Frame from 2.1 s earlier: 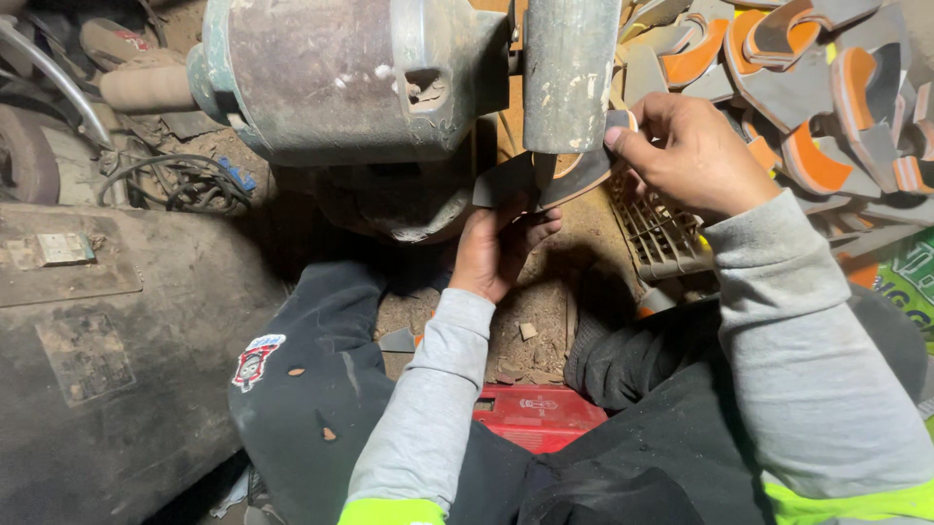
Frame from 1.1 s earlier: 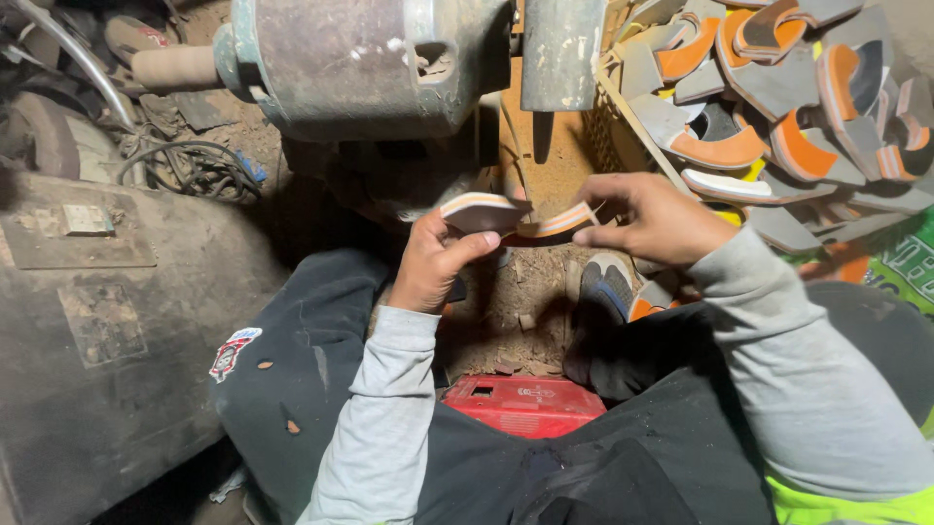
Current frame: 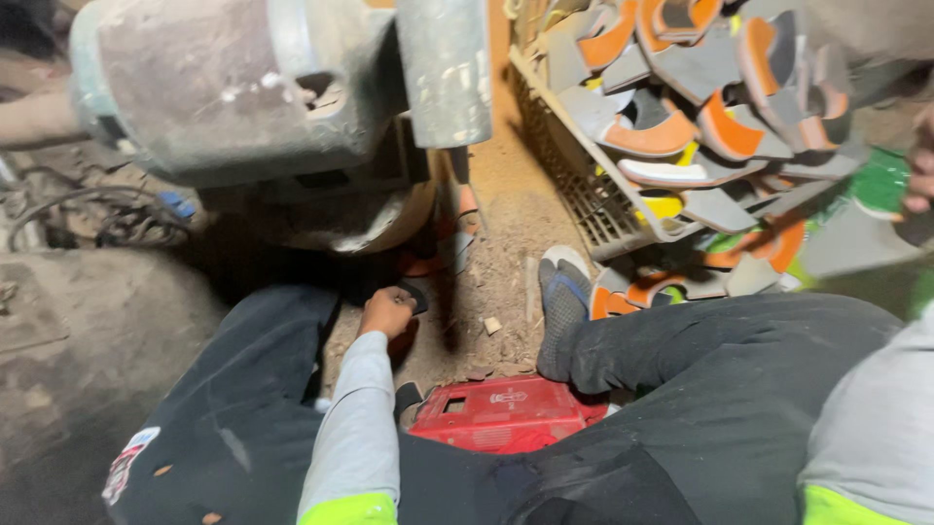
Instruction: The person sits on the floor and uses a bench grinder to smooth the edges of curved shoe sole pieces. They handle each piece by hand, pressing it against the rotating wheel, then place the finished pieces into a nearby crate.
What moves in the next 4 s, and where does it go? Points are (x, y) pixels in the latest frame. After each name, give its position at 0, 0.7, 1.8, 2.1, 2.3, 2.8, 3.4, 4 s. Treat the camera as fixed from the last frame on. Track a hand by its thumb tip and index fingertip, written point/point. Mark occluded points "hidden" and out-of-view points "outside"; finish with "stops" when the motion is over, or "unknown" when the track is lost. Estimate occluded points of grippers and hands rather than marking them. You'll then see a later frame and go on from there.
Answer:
black and gray curved sole piece: (873, 238) (783, 198) (531, 212) (517, 201) (501, 195) (492, 193) stops
left hand: (420, 296)/(416, 294) (427, 295)/(423, 292) (480, 234)/(489, 216) (456, 227)/(465, 203) (442, 225)/(450, 200) (436, 208)/(450, 189) (433, 200)/(447, 189) (432, 190)/(450, 186)
right hand: outside/(904, 109) (886, 73)/(817, 110) (550, 145)/(549, 140) (531, 146)/(536, 134) (519, 142)/(516, 139) (517, 123)/(516, 136) (524, 132)/(522, 147) (534, 145)/(527, 155)

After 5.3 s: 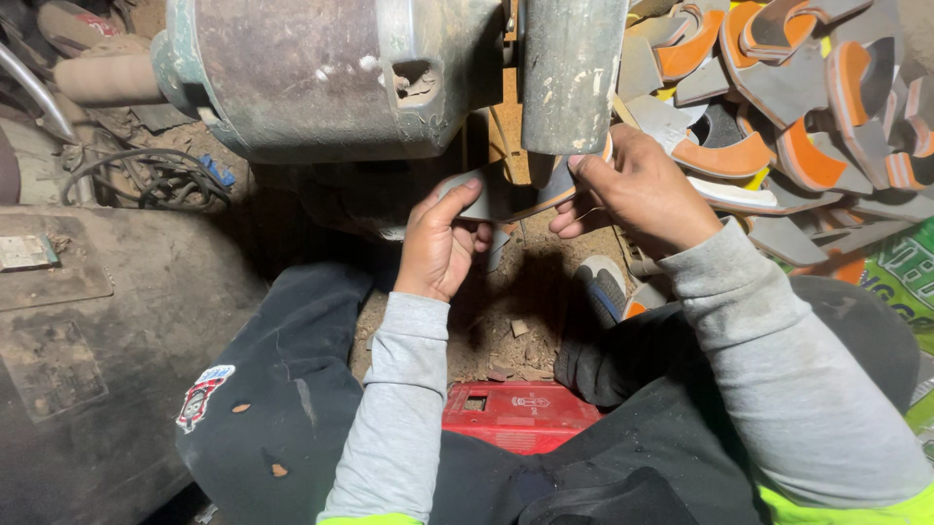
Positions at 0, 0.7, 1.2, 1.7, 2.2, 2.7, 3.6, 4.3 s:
black and gray curved sole piece: (537, 197) (577, 224) (867, 193) hidden hidden hidden hidden hidden
orange and gray curved sole piece: (390, 351) (390, 351) (390, 351) (432, 327) (599, 321) hidden (776, 209) (723, 243)
left hand: (470, 184)/(480, 182) (531, 262)/(539, 236) (462, 276)/(456, 260) (425, 331)/(410, 313) (512, 237)/(554, 261) (579, 293)/(573, 262) (612, 229)/(619, 242) (606, 247)/(613, 243)
right hand: (574, 155)/(568, 160) (614, 188)/(603, 173) (789, 201)/(797, 153) (834, 234)/(856, 203) (610, 243)/(622, 218) (578, 201)/(565, 191) (560, 118)/(550, 113) (559, 144)/(553, 136)

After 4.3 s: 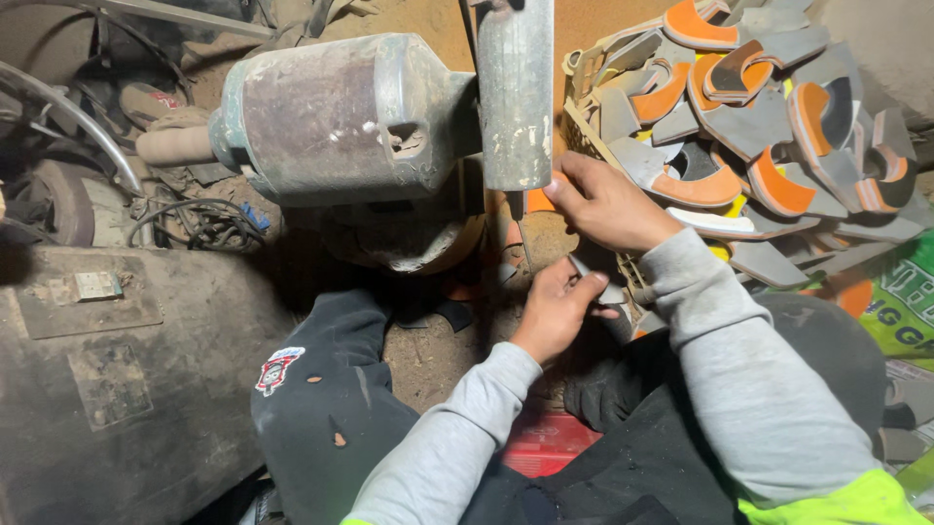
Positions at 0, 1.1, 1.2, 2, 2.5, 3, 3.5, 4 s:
orange and gray curved sole piece: (572, 245) (551, 211) (546, 208) (526, 231) (504, 229) (501, 212) (514, 220) (563, 256)
left hand: (602, 275)/(610, 271) (631, 269)/(626, 246) (632, 268)/(630, 247) (594, 280)/(606, 248) (560, 253)/(575, 244) (543, 235)/(560, 235) (543, 235)/(561, 232) (566, 265)/(582, 256)
right hand: (548, 182)/(545, 175) (553, 227)/(552, 197) (551, 226)/(551, 192) (548, 203)/(546, 185) (549, 183)/(539, 163) (539, 183)/(543, 152) (539, 177)/(532, 153) (548, 197)/(531, 164)

